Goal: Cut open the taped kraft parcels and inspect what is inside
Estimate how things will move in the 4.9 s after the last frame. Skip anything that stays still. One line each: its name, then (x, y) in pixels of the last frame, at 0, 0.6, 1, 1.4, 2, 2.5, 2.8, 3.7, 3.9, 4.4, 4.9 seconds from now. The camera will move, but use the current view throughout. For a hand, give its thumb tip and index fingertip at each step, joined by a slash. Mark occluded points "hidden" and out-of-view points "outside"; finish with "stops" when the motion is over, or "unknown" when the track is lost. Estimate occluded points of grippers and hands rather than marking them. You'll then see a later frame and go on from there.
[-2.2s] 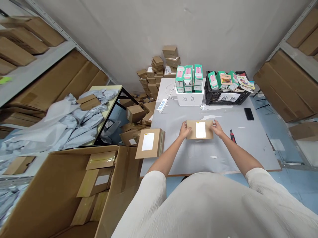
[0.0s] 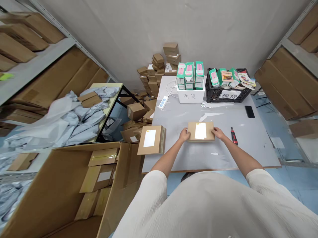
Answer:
taped kraft parcel with white label: (201, 132) (201, 125) (202, 128) (202, 127) (195, 127) (193, 124) (196, 126) (194, 123) (193, 124) (194, 128) (199, 130)
left hand: (190, 133)/(188, 128) (190, 122)/(187, 119) (190, 127)/(188, 123) (199, 131)/(201, 126) (199, 126)/(194, 122) (186, 122)/(186, 117) (189, 123)/(188, 117) (194, 123)/(191, 120) (188, 123)/(187, 120) (182, 129)/(182, 123) (189, 131)/(187, 124)
right hand: (212, 130)/(211, 128) (215, 120)/(213, 119) (215, 127)/(214, 124) (214, 129)/(213, 126) (205, 125)/(208, 122) (194, 124)/(202, 117) (202, 122)/(205, 114) (205, 125)/(204, 122) (204, 128)/(205, 123) (206, 129)/(206, 122) (214, 130)/(213, 126)

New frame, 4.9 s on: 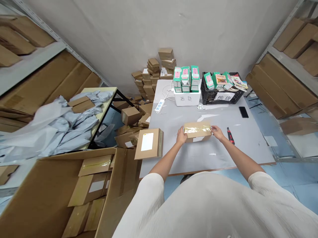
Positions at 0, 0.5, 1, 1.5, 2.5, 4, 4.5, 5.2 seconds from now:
red and black utility knife: (231, 136) (230, 133) (228, 134) (225, 132) (197, 129) (197, 128) (205, 127) (214, 127)
right hand: (211, 130)/(211, 127) (224, 134)/(223, 131) (227, 139)/(228, 136) (224, 135)/(226, 131) (198, 130)/(197, 129) (199, 129)/(199, 130) (205, 129)/(204, 129) (216, 127)/(215, 128)

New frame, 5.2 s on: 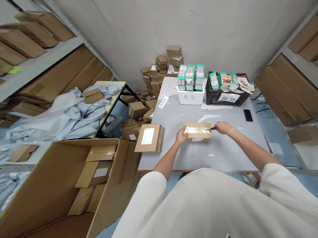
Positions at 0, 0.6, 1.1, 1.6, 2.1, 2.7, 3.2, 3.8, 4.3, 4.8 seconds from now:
red and black utility knife: (215, 128) (217, 129) (216, 130) (216, 132) (215, 132) (218, 135) (224, 135) (217, 134) stops
left hand: (188, 134)/(186, 126) (202, 138)/(203, 132) (202, 139)/(203, 132) (202, 141)/(203, 132) (201, 141)/(202, 133) (201, 141)/(203, 132) (204, 135)/(204, 128) (202, 130)/(203, 125) stops
right hand: (216, 129)/(216, 130) (218, 130)/(217, 132) (218, 131)/(216, 132) (217, 134)/(216, 134) (218, 134)/(217, 135) (217, 138)/(218, 138) (222, 135)/(223, 136) (218, 136)/(214, 132) stops

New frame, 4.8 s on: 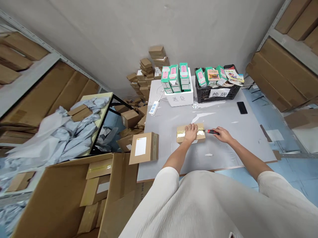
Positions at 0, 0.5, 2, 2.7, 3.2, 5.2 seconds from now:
red and black utility knife: (213, 132) (212, 133) (218, 126) (198, 125) (201, 128) (203, 129)
left hand: (195, 131)/(197, 125) (196, 131)/(197, 126) (196, 131)/(197, 126) (190, 137)/(188, 133) (189, 133)/(184, 131) (188, 137)/(191, 129)
right hand: (214, 134)/(210, 130) (212, 135)/(209, 130) (220, 129)/(217, 124) (198, 128)/(198, 126) (202, 132)/(203, 131) (202, 130)/(202, 130)

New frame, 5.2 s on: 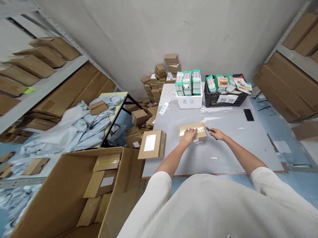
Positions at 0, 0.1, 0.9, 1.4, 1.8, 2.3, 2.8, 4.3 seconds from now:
red and black utility knife: (210, 132) (212, 130) (213, 133) (212, 132) (211, 130) (215, 137) (216, 135) (213, 136)
left hand: (195, 138)/(198, 131) (194, 138)/(198, 131) (203, 141)/(204, 132) (202, 141)/(203, 134) (202, 141)/(203, 134) (202, 141)/(202, 134) (202, 136)/(202, 127) (202, 132)/(203, 126)
right hand: (209, 132)/(208, 132) (211, 130)/(211, 132) (215, 133)/(215, 135) (214, 133)/(213, 133) (212, 130)/(210, 131) (213, 138)/(213, 139) (213, 134)/(215, 135) (213, 138)/(211, 134)

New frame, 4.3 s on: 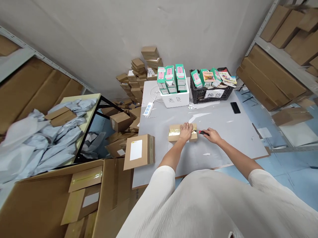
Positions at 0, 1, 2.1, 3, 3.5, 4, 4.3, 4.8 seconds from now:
red and black utility knife: (204, 133) (204, 131) (205, 130) (204, 129) (202, 128) (213, 130) stops
left hand: (192, 130)/(193, 124) (191, 131)/(192, 126) (192, 130)/(191, 126) (192, 130)/(191, 126) (191, 130)/(190, 127) (190, 131)/(189, 126) (182, 130)/(184, 130) (183, 132)/(185, 131)
right hand: (204, 135)/(202, 131) (205, 134)/(202, 130) (205, 132)/(203, 129) (204, 131)/(201, 129) (203, 130)/(200, 127) (213, 132)/(214, 131) (214, 134)/(215, 134) (213, 133)/(214, 131)

